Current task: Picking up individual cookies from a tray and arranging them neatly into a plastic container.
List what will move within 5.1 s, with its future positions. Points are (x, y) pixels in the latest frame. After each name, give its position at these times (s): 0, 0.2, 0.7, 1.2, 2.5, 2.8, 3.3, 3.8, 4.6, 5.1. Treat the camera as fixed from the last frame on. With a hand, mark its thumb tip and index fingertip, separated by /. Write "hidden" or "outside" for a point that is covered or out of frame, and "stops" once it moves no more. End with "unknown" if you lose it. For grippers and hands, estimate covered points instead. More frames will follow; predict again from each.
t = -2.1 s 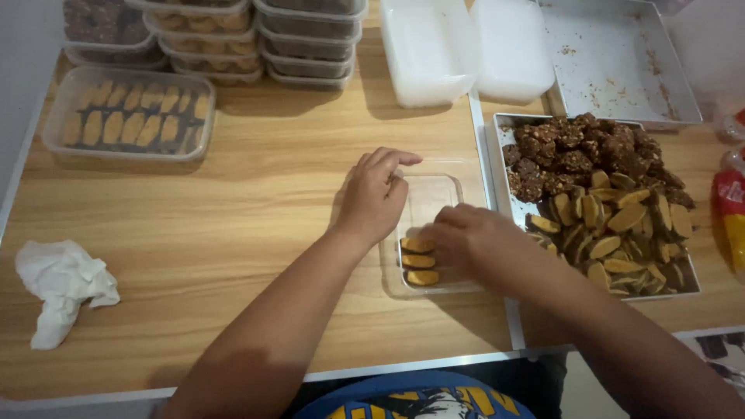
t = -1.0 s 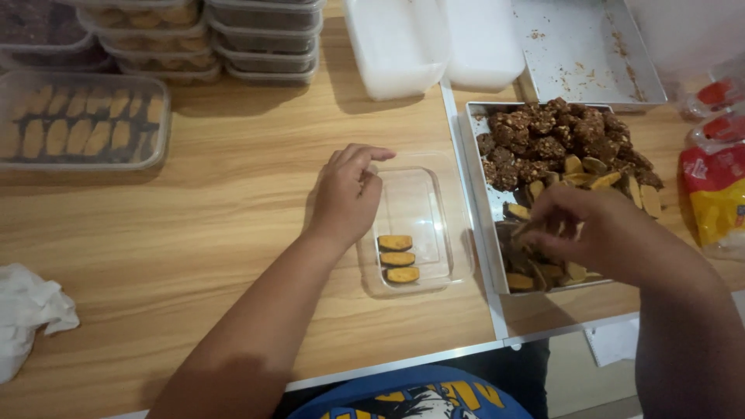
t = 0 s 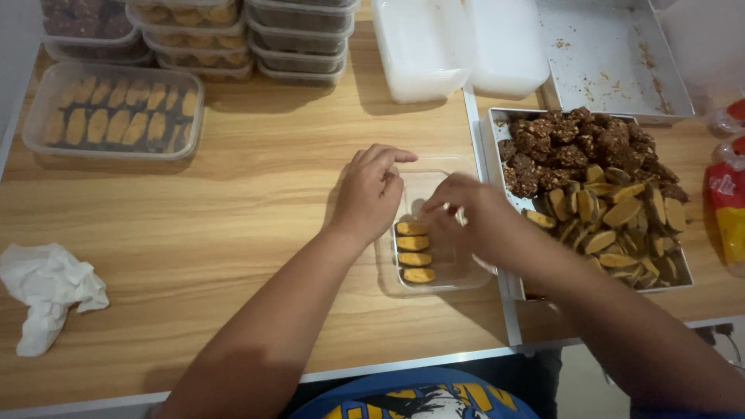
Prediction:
oval chocolate-edged cookie: hidden hidden hidden (435, 209) (410, 213) stops
oval chocolate-edged cookie: hidden hidden hidden hidden hidden (519, 198) (408, 186) (410, 196) stops
right hand: (435, 219)/(421, 212) (505, 198)/(496, 195) (539, 260)/(530, 244) (451, 221)/(442, 212) (536, 244)/(536, 237) (527, 210)/(530, 202) (424, 197)/(419, 185) (431, 205)/(417, 191) (534, 215)/(534, 216) (520, 189)/(524, 176)

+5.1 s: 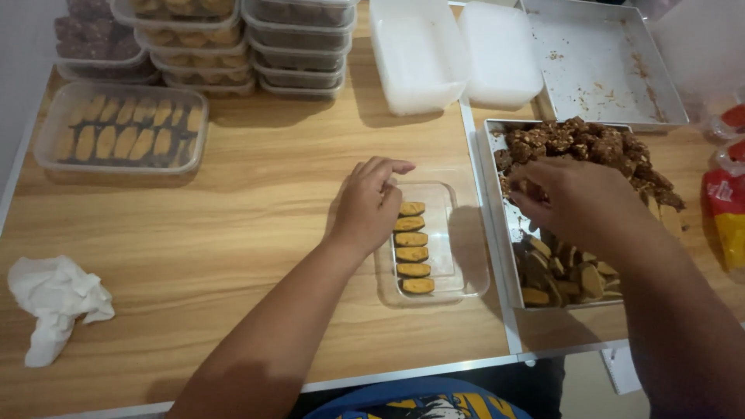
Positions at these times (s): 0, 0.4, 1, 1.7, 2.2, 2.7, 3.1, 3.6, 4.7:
dark chocolate-coated cookie: hidden hidden hidden hidden (509, 240) (457, 273) (454, 282) stops
right hand: (516, 199)/(521, 186) (431, 191)/(422, 186) (444, 195)/(425, 191) (520, 262)/(515, 253) (527, 257)/(513, 238) (471, 273)/(455, 258) (463, 275)/(461, 269) (481, 271)/(473, 267) (508, 274)/(489, 254)

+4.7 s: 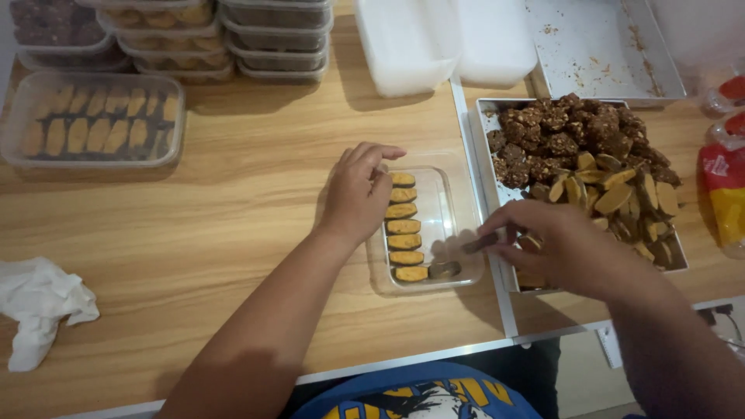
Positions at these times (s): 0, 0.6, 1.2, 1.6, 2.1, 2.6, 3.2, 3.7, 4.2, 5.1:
oval chocolate-edged cookie: (480, 243) (439, 251) stops
oval chocolate-edged cookie: hidden hidden hidden hidden (531, 279) (529, 282) (529, 270) (440, 242) stops
right hand: (500, 259)/(480, 239) (448, 250)/(448, 243) (447, 259)/(439, 250) (450, 256)/(439, 252) (534, 264)/(522, 250) (528, 285)/(531, 290) (529, 268)/(521, 257) (445, 239)/(434, 231) (487, 224)/(480, 220) (520, 230)/(514, 218)

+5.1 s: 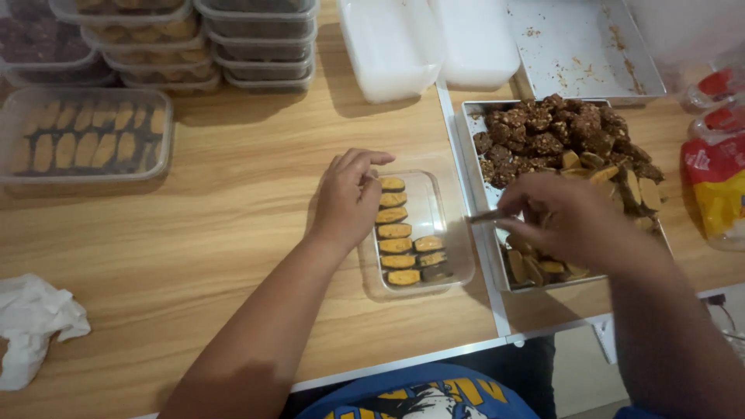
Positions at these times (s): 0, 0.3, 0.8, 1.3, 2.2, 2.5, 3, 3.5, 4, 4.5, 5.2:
oval chocolate-edged cookie: (485, 216) (425, 214) (427, 227) stops
oval chocolate-edged cookie: hidden hidden hidden hidden (460, 209) (424, 208) stops
oval chocolate-edged cookie: hidden hidden hidden hidden hidden hidden hidden hidden (455, 192) (417, 190) (421, 197)
left hand: (368, 182)/(393, 163) (369, 185)/(393, 162) (369, 185)/(392, 162) (367, 182)/(394, 163) (368, 181)/(393, 164) (371, 184)/(392, 163) (363, 174)/(377, 147) (345, 176)/(359, 147) (344, 169)/(351, 145) (355, 164)/(361, 150) (351, 162)/(362, 150)
right hand: (508, 230)/(502, 218) (446, 220)/(427, 203) (428, 229)/(418, 219) (518, 252)/(507, 244) (477, 225)/(469, 215) (442, 218)/(441, 208) (486, 196)/(473, 187) (517, 257)/(511, 239) (461, 199)/(456, 186) (433, 198)/(429, 184) (513, 203)/(513, 201)

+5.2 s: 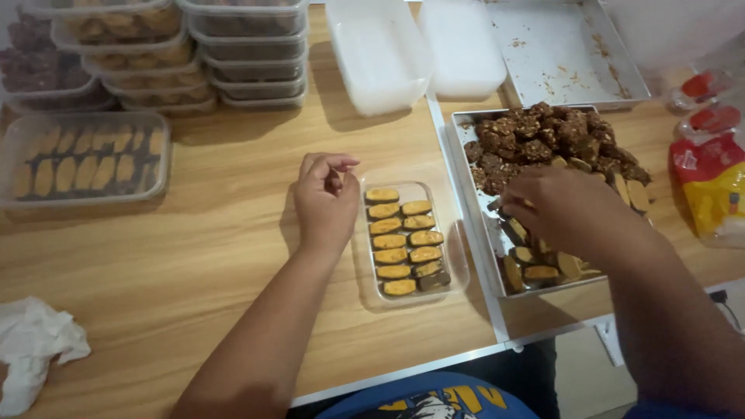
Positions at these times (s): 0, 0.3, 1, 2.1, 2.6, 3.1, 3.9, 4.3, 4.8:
oval chocolate-edged cookie: hidden hidden hidden (491, 203) (474, 205) (399, 285) stops
right hand: (506, 210)/(507, 208) (507, 231)/(527, 234) (425, 203)/(426, 193) (503, 215)/(510, 200) (486, 223)/(475, 206) (411, 293)/(407, 279) (423, 291)/(416, 282) (517, 202)/(516, 189) (496, 214)/(499, 205)

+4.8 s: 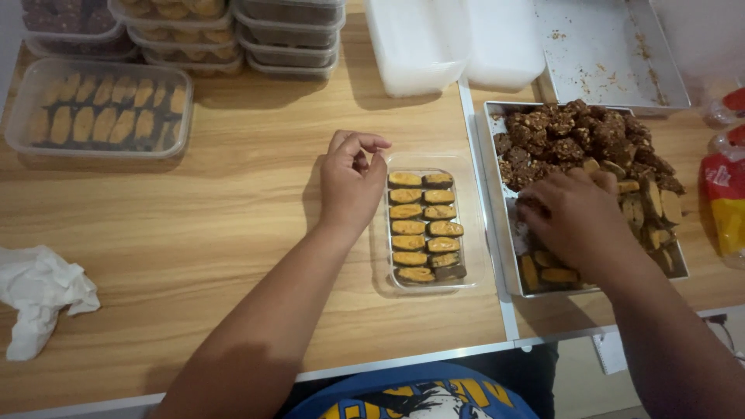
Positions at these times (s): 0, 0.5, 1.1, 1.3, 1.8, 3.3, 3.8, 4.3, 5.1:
oval chocolate-edged cookie: (526, 206) (463, 220) (408, 253) stops
oval chocolate-edged cookie: (539, 202) (539, 202) (539, 202) (539, 202) (535, 202) (410, 236) stops
right hand: (521, 211)/(524, 201) (483, 229)/(478, 209) (429, 260)/(425, 257) (434, 266)/(423, 265) (542, 196)/(556, 178) (423, 245)/(416, 236) (419, 245)/(410, 233) (539, 190)/(527, 175) (475, 208)/(461, 193)

